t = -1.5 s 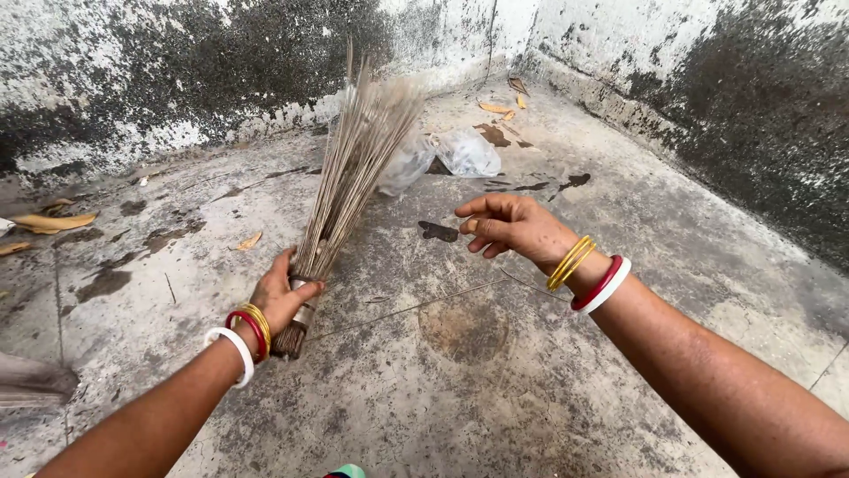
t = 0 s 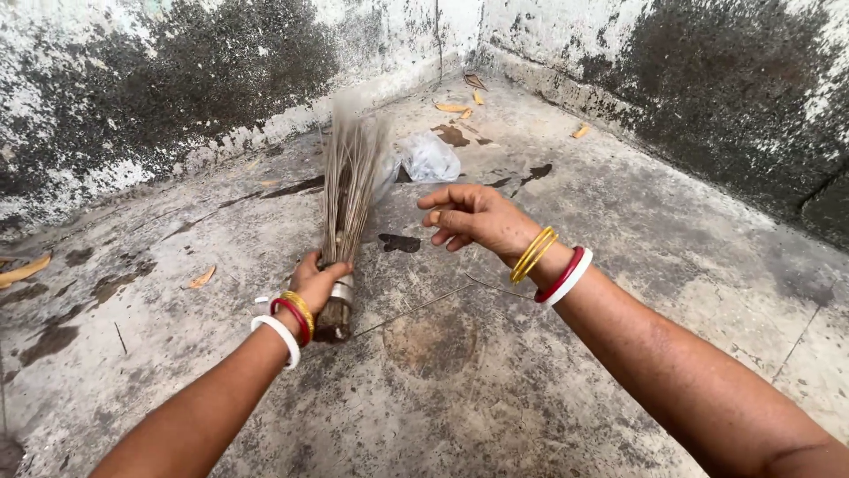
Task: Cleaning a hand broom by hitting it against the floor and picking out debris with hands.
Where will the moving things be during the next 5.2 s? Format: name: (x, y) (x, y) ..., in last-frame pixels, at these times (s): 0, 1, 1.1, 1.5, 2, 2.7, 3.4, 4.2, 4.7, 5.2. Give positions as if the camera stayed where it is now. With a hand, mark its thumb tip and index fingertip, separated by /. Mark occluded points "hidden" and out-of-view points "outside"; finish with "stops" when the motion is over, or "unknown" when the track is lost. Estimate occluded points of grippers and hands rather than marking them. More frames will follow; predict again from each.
stick hand broom: (345, 232) (340, 224) (359, 235) (392, 200) (438, 224) (382, 216) (391, 219) (440, 212) (509, 179) (498, 201)
large clear plastic bag: (382, 173) (491, 147) (506, 144) (575, 128) (645, 131) (645, 131) (645, 131) (645, 131) (645, 131) (532, 113)
small white plastic bag: (430, 159) (430, 159) (430, 159) (430, 159) (430, 159) (419, 156) (343, 153) (373, 154) stops
left hand: (346, 269)/(331, 255) (364, 247)/(339, 245) (369, 258)/(353, 263) (404, 246)/(383, 231) (424, 258)/(417, 244) (395, 251)/(369, 248) (391, 265)/(368, 253) (440, 246)/(433, 239) (438, 218)/(436, 209) (343, 213)/(333, 201)
right hand: (437, 218)/(423, 205) (468, 188)/(455, 177) (472, 191)/(458, 180) (474, 189)/(460, 177) (476, 188)/(463, 177) (489, 181)/(476, 170) (482, 184)/(471, 174) (453, 224)/(466, 205) (495, 240)/(530, 209) (499, 263)/(507, 244)

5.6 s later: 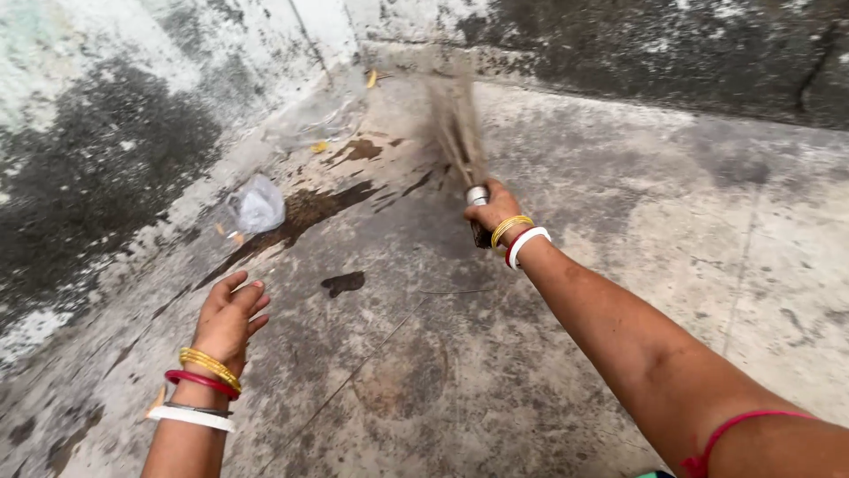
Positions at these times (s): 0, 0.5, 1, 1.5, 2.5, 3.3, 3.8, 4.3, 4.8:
stick hand broom: (464, 157) (374, 172) (379, 175) (404, 157) (307, 267) (270, 307) (270, 323) (256, 330) (228, 338)
large clear plastic bag: (318, 119) (318, 119) (307, 106) (275, 127) (117, 252) (98, 304) stops
small white plastic bag: (256, 206) (256, 206) (256, 206) (256, 206) (159, 277) (132, 401) (132, 401) (179, 345) (53, 459)
left hand: (258, 284)/(248, 274) (254, 288)/(241, 273) (249, 288)/(237, 268) (232, 295)/(219, 277) (214, 288)/(195, 270) (155, 307)/(131, 301) (150, 317)/(130, 320) (147, 329)/(126, 331) (130, 323)/(106, 329)
right hand: (466, 215)/(480, 182) (439, 223)/(430, 182) (417, 208)/(413, 185) (408, 201)/(419, 171) (376, 284)/(357, 254) (354, 307)/(328, 275) (324, 336)/(317, 307) (283, 349)/(287, 317) (291, 365)/(283, 326)

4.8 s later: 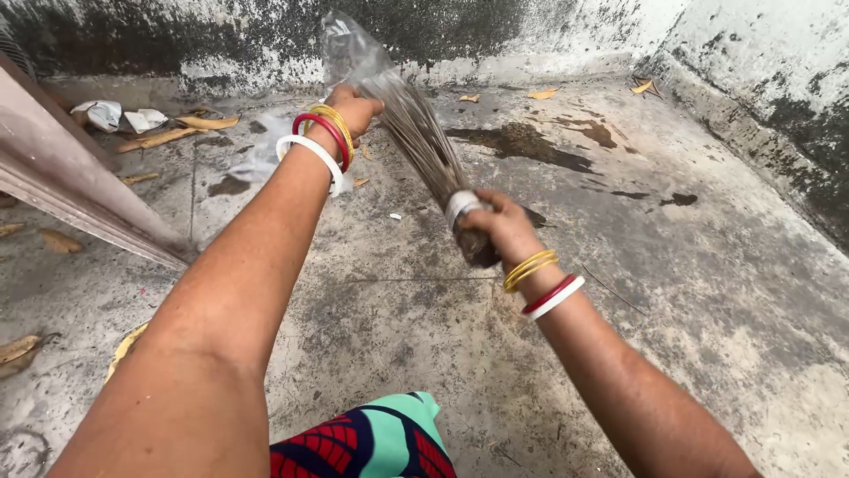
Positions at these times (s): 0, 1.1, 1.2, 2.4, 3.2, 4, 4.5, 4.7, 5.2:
stick hand broom: (435, 166) (463, 155) (502, 201) (446, 222) (434, 219) (570, 304) (498, 223) (586, 299) (547, 259)
small white plastic bag: (269, 149) (287, 164) stops
left hand: (382, 104)/(359, 96) (420, 176)/(406, 175) (447, 194)/(436, 203) (416, 264)/(402, 242) (430, 265)/(414, 257) (533, 342)/(534, 291) (495, 267)/(470, 256) (548, 341)/(541, 300) (539, 297)/(517, 283)
right hand: (461, 221)/(467, 193) (475, 222)/(484, 190) (477, 236)/(485, 224) (740, 133)/(725, 101) (757, 108)/(743, 83) (782, 86)/(764, 61) outside outside outside/(839, 118)

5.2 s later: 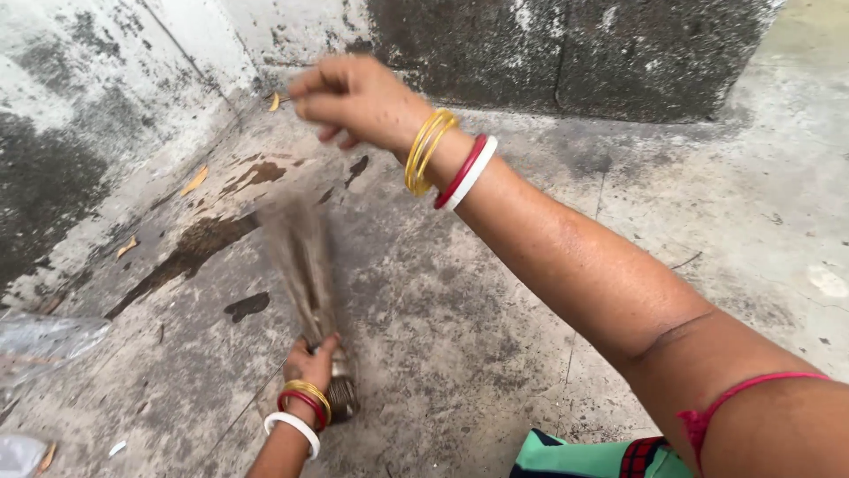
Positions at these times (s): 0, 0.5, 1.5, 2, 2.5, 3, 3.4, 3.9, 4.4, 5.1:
stick hand broom: (313, 303) (432, 314) (295, 313) (280, 277) (316, 263) (276, 283) (309, 309) (286, 297) (250, 285) (179, 378)
large clear plastic bag: (42, 345) (42, 345) (42, 345) (42, 345) (42, 345) (42, 345) (42, 345) (42, 345) (42, 345) outside
left hand: (334, 337)/(316, 341) (395, 390)/(378, 338) (326, 349)/(318, 362) (299, 316)/(311, 313) (314, 310)/(316, 291) (229, 291)/(224, 270) (191, 344)/(189, 320) (149, 378)/(140, 357) (139, 389)/(130, 371) (94, 441)/(86, 424)
right hand: (298, 112)/(293, 98) (301, 220)/(294, 200) (323, 233)/(318, 219) (280, 356)/(295, 306) (317, 320)/(333, 269) (340, 344)/(328, 278) (373, 347)/(355, 296) (341, 333)/(326, 296) (291, 333)/(287, 291) (253, 399)/(235, 355)

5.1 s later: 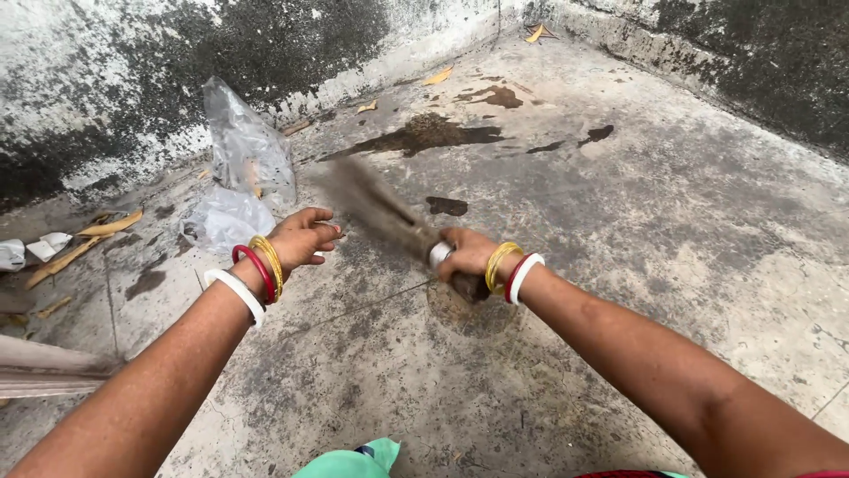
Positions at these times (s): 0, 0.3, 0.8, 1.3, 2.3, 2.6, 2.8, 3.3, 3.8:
stick hand broom: (402, 226) (399, 229) (367, 259) (406, 280) (320, 277) (259, 297) (273, 304) (301, 241) (342, 273)
large clear plastic bag: (247, 149) (246, 167) (267, 173) (267, 173) (267, 173) (241, 180) (166, 205) (152, 214) (152, 214)
small white plastic bag: (228, 220) (182, 246) (189, 276) (189, 276) (189, 276) (189, 276) (137, 309) stops
left hand: (339, 231)/(332, 217) (339, 232)/(332, 218) (383, 252)/(392, 271) (373, 327)/(370, 275) (317, 303)/(291, 298) (283, 320)/(269, 334) (286, 315)/(282, 333) (325, 252)/(323, 263) (314, 268)/(297, 272)
right hand: (443, 276)/(439, 236) (457, 284)/(446, 236) (383, 308)/(382, 283) (388, 253)/(372, 221) (383, 233)/(366, 205) (376, 231)/(361, 201) (380, 231)/(365, 204) (329, 300)/(338, 282) (370, 322)/(382, 280)

